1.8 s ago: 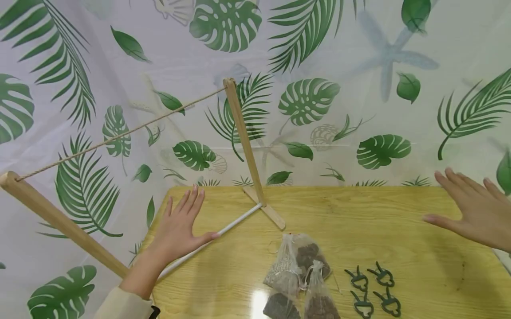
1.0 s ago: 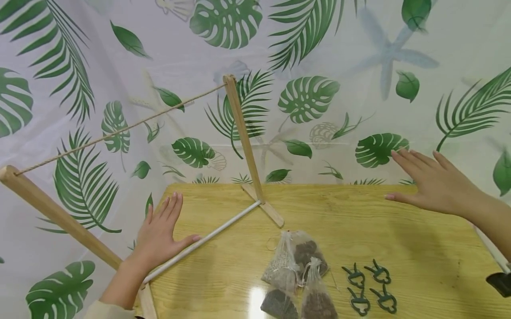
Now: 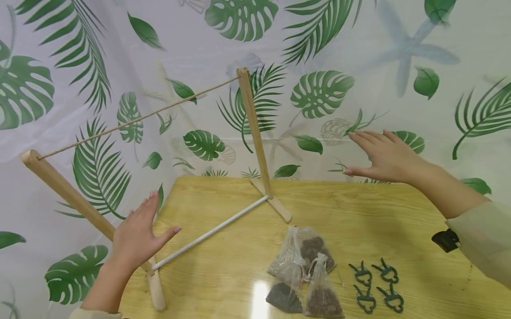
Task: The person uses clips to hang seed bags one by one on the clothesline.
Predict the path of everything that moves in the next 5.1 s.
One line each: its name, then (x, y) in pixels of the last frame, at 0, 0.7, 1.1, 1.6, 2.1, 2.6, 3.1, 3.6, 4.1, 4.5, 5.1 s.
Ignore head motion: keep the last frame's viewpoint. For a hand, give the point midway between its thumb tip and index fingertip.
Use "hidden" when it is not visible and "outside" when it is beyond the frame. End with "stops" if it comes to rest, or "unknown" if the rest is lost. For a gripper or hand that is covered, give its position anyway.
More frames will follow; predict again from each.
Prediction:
wooden clothesline rack: (212, 232) (212, 232) (212, 232) (212, 232) (212, 232) (212, 232) (210, 231) (211, 230) (214, 227) (220, 225) (232, 222)
left hand: (184, 205) (175, 215) (163, 220) (151, 228) (136, 231) (128, 229) (120, 220) (120, 224) (127, 219) (134, 213) (150, 203)
right hand: (348, 154) (316, 152) (305, 154) (291, 155) (278, 150) (269, 146) (262, 139) (266, 138) (272, 139) (281, 140) (297, 141)

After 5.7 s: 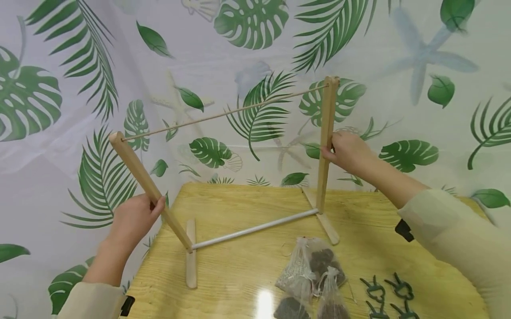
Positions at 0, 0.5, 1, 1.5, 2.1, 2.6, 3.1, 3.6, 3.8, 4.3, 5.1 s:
wooden clothesline rack: (255, 229) (273, 225) (288, 225) (304, 224) (323, 224) (338, 226) stops
left hand: (176, 202) (195, 193) (213, 186) (232, 179) (251, 172) (267, 170) (269, 177) (288, 217) (298, 228) (323, 257) (335, 271)
right hand: (329, 151) (353, 152) (376, 156) (400, 162) (429, 166) (458, 171) (460, 175) (444, 199) (429, 210) (405, 242) (373, 269)

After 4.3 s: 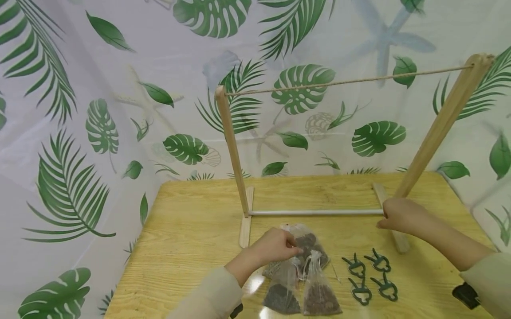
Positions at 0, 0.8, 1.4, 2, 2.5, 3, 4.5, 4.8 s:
mesh bag of reddish-brown seeds: (320, 291) (320, 291) (321, 292) (322, 292) (323, 293) (326, 287) (338, 235) (345, 218)
dark green plastic clip: (355, 267) (355, 267) (356, 267) (350, 264) (347, 251) (340, 235) (373, 182) (386, 172)
left hand: (305, 243) (316, 255) (322, 260) (322, 260) (325, 262) (331, 259) (343, 216) (351, 198)
right hand: (379, 221) (352, 249) (345, 250) (341, 249) (341, 240) (340, 230) (374, 182) (388, 173)

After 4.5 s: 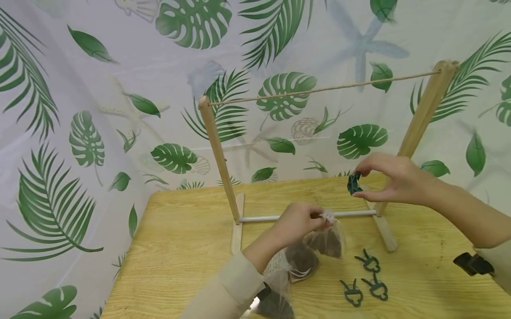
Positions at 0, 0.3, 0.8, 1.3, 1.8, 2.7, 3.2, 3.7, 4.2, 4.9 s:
mesh bag of reddish-brown seeds: (325, 237) (330, 220) (349, 195) (359, 167) (374, 148) (382, 125) (385, 121) (389, 125) (383, 128) (379, 129)
dark green plastic clip: (354, 183) (365, 173) (382, 150) (403, 123) (411, 94) (404, 69) (401, 79) (398, 78) (396, 87) (394, 87)
left hand: (330, 218) (336, 200) (345, 173) (358, 145) (369, 121) (378, 97) (379, 92) (382, 94) (373, 106) (355, 147)
right hand: (356, 183) (368, 174) (389, 152) (413, 127) (421, 89) (420, 62) (413, 73) (404, 78) (403, 87) (412, 103)

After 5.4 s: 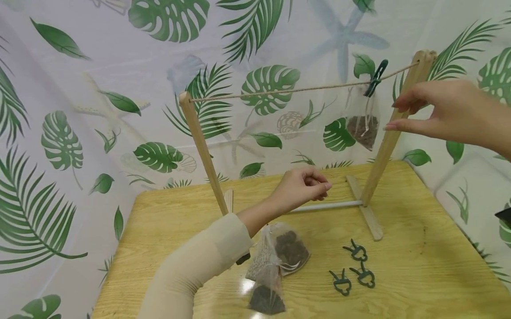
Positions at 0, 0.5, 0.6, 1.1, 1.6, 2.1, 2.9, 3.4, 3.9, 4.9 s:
dark green plastic clip: (357, 252) (357, 252) (357, 252) (357, 252) (357, 252) (357, 252) (357, 252) (357, 252) (356, 251) (335, 243)
left hand: (332, 184) (317, 213) (313, 219) (296, 245) (278, 257) (268, 262) (272, 266) (273, 272) (274, 272) (280, 274)
right hand: (391, 125) (369, 158) (364, 165) (355, 185) (347, 208) (347, 224) (349, 239) (345, 238) (343, 238) (331, 230)

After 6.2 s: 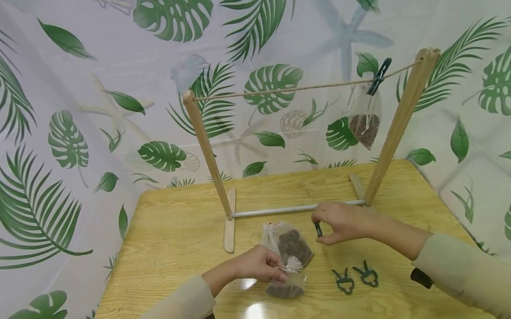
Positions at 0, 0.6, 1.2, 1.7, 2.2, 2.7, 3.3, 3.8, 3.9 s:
mesh bag of black seeds: (287, 282) (290, 265) (288, 242) (293, 218) (304, 192) (313, 163) (319, 139) (323, 134) (323, 133)
dark green plastic clip: (318, 228) (319, 216) (328, 192) (336, 178) (345, 156) (349, 129) (354, 100) (354, 80) (351, 78)
left hand: (290, 269) (294, 255) (291, 230) (296, 206) (308, 181) (315, 149) (321, 121) (328, 113) (328, 110)
right hand: (318, 226) (320, 214) (327, 193) (337, 179) (348, 158) (352, 132) (365, 101) (367, 79) (362, 76)

